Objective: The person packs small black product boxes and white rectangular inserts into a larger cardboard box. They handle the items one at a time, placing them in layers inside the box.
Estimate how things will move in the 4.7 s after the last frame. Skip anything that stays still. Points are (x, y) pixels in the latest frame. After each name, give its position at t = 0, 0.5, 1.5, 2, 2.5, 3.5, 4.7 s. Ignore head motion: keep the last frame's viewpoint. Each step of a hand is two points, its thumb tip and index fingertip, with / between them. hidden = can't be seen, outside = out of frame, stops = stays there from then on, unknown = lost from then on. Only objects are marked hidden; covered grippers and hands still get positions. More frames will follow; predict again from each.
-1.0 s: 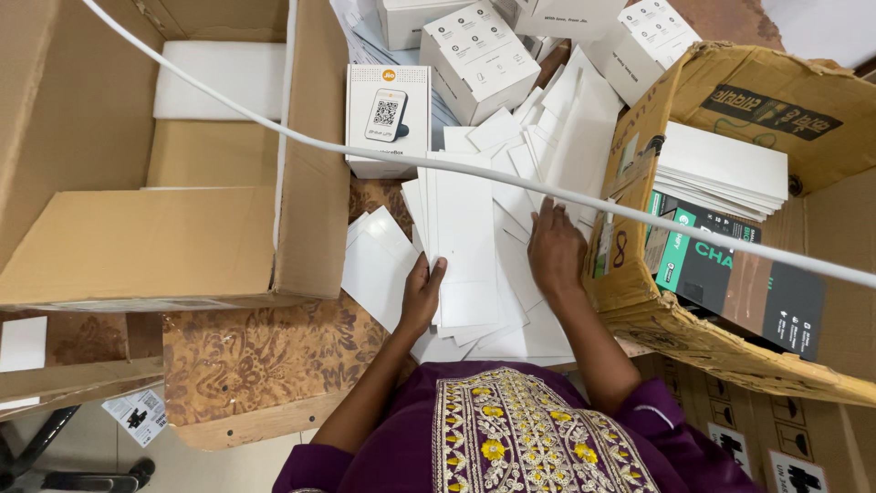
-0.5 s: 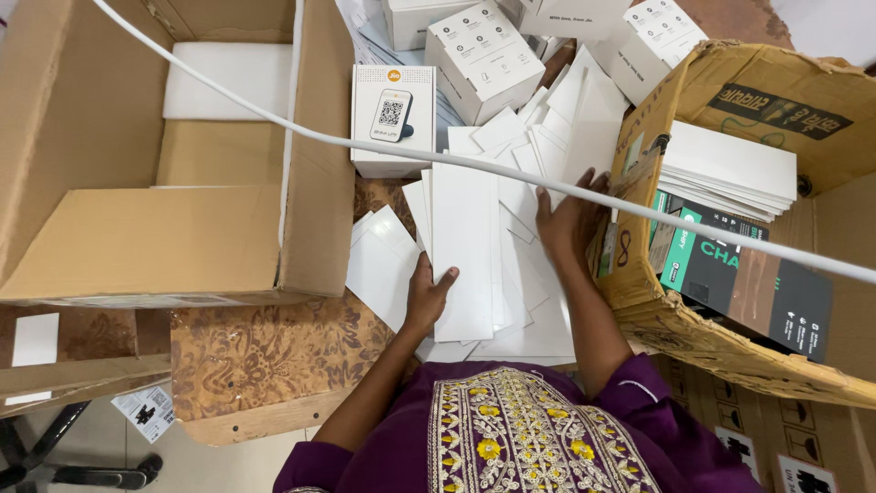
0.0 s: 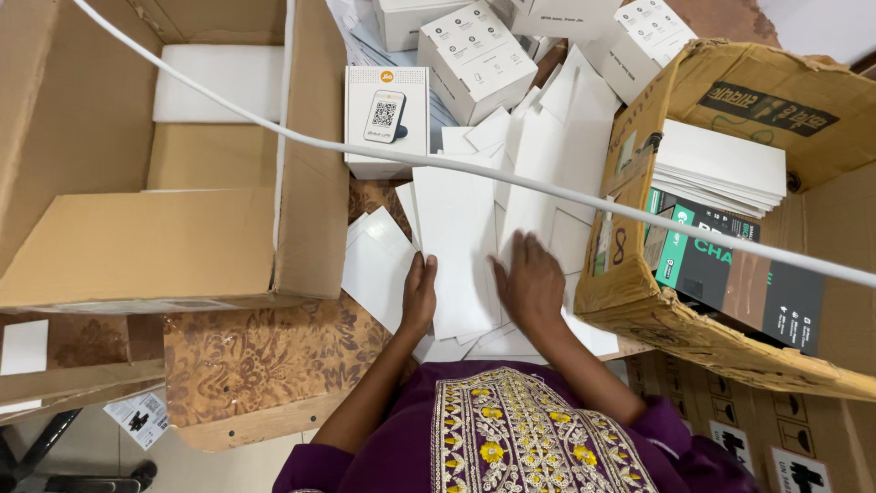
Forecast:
stack of white rectangular inserts: (456, 246) (456, 245) (479, 213) (497, 223) (493, 209) (770, 154) (721, 147)
left hand: (433, 256)/(428, 246) (440, 263)/(439, 260) (468, 263)/(454, 229) (477, 237)/(461, 207) (477, 245)/(462, 220) (750, 129)/(729, 131) (784, 137)/(784, 124)
right hand: (493, 261)/(522, 234) (540, 191)/(583, 179) (485, 252)/(507, 223) (488, 240)/(499, 212) (496, 240)/(502, 219) (791, 156)/(783, 145) (730, 162)/(731, 153)

